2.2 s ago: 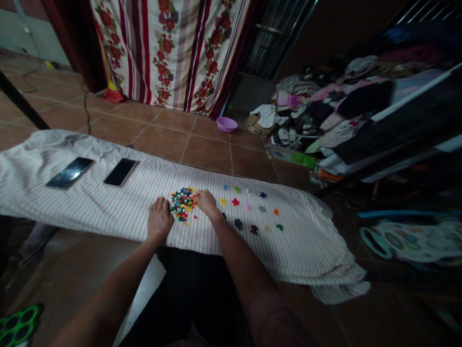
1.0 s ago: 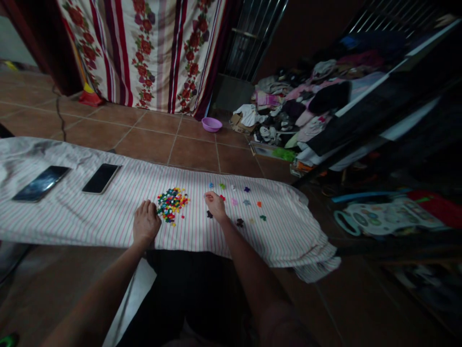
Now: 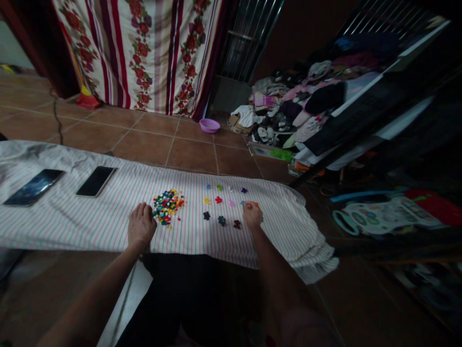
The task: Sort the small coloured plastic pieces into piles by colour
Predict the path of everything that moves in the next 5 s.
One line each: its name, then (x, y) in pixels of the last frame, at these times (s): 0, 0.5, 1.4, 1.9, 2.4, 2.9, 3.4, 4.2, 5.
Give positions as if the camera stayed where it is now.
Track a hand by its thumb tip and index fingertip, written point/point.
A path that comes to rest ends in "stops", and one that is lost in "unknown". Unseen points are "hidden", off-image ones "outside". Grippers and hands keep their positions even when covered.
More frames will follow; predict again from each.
small brown plastic piece: hidden hidden hidden hidden hidden (179, 205) (181, 206) (200, 218) (226, 221)
right hand: (248, 206)/(244, 204) (249, 204)/(245, 202) (233, 203)/(229, 200) (203, 201)/(198, 200) (183, 206)/(179, 204) (182, 207)/(178, 205) (184, 207)/(179, 206) (203, 224)/(199, 220) (227, 223)/(225, 220)

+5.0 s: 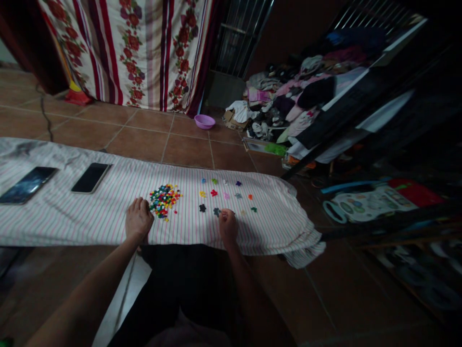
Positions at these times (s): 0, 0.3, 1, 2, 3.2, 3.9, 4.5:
small red plastic piece: (176, 212) (176, 212) (176, 212) (176, 212) (187, 203) (217, 191) (216, 192)
right hand: (222, 214)/(220, 212) (221, 213)/(217, 211) (221, 217)/(217, 214) (178, 214)/(177, 211) (189, 205)/(186, 204) (218, 191)/(216, 192) (217, 193)/(215, 193)

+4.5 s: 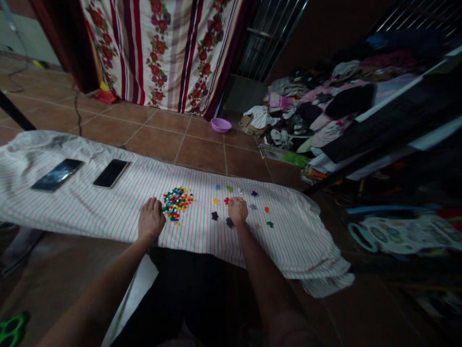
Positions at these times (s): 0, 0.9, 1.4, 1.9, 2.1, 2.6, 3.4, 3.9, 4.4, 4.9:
small dark grey plastic piece: hidden hidden hidden hidden hidden hidden (185, 204) (186, 206) (190, 216) (214, 219)
right hand: (231, 202)/(228, 201) (214, 199)/(210, 198) (195, 204)/(191, 202) (185, 208)/(179, 206) (187, 206)/(181, 205) (189, 202)/(184, 199) (186, 203)/(184, 202) (187, 207)/(186, 205) (191, 217)/(191, 215) (216, 221)/(216, 218)

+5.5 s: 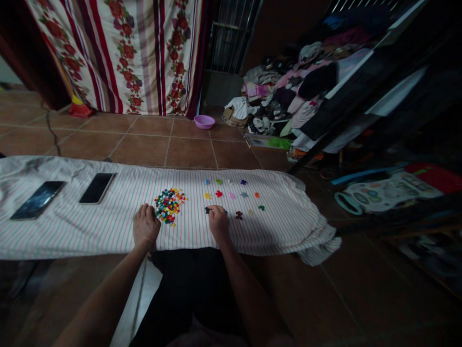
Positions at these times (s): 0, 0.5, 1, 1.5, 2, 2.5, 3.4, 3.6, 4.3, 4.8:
small grey plastic piece: hidden hidden hidden hidden hidden hidden (171, 201) (173, 200) (179, 207) (186, 214)
right hand: (213, 212)/(208, 209) (214, 212)/(208, 208) (215, 212)/(208, 209) (200, 214)/(192, 210) (184, 210)/(178, 206) (176, 205)/(171, 202) (173, 202)/(171, 202) (175, 202)/(172, 202) (180, 207)/(178, 206) (189, 215)/(186, 215)

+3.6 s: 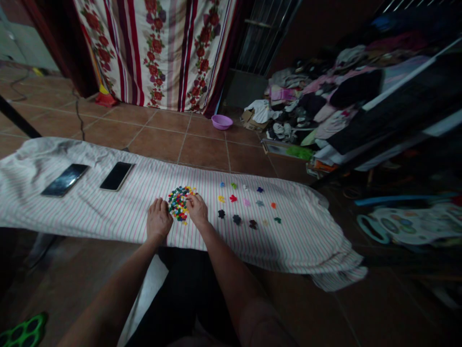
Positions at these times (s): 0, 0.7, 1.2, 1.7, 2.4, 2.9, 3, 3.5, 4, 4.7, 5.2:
small grey plastic piece: (187, 199) (192, 206) (198, 214) (212, 227) (225, 224) (226, 217) (226, 217) hidden hidden hidden hidden
small pink plastic piece: hidden hidden hidden (199, 218) (199, 218) (199, 218) (199, 218) (199, 218) (198, 217) (204, 224) (219, 225)
right hand: (189, 201)/(186, 200) (193, 207)/(191, 205) (201, 216)/(198, 215) (211, 226)/(210, 228) (226, 226)/(226, 223) (227, 221)/(227, 213) (228, 222)/(227, 214) (226, 221)/(224, 216) (200, 219)/(197, 217) (204, 225)/(202, 225) (219, 226)/(218, 225)

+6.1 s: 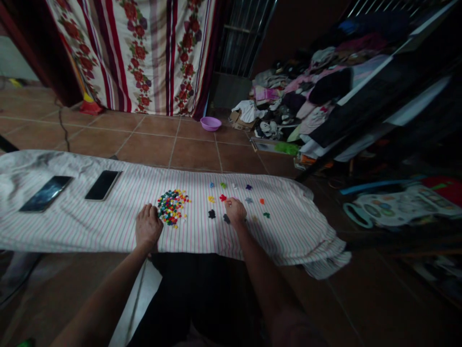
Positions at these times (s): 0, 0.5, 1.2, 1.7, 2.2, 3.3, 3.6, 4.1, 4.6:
right hand: (228, 203)/(226, 203) (225, 202)/(227, 202) (213, 196)/(210, 197) (181, 195)/(179, 195) (181, 196)/(178, 195) (175, 199)/(173, 199) (175, 200)/(170, 198) (175, 200)/(172, 199) (182, 207)/(179, 206)

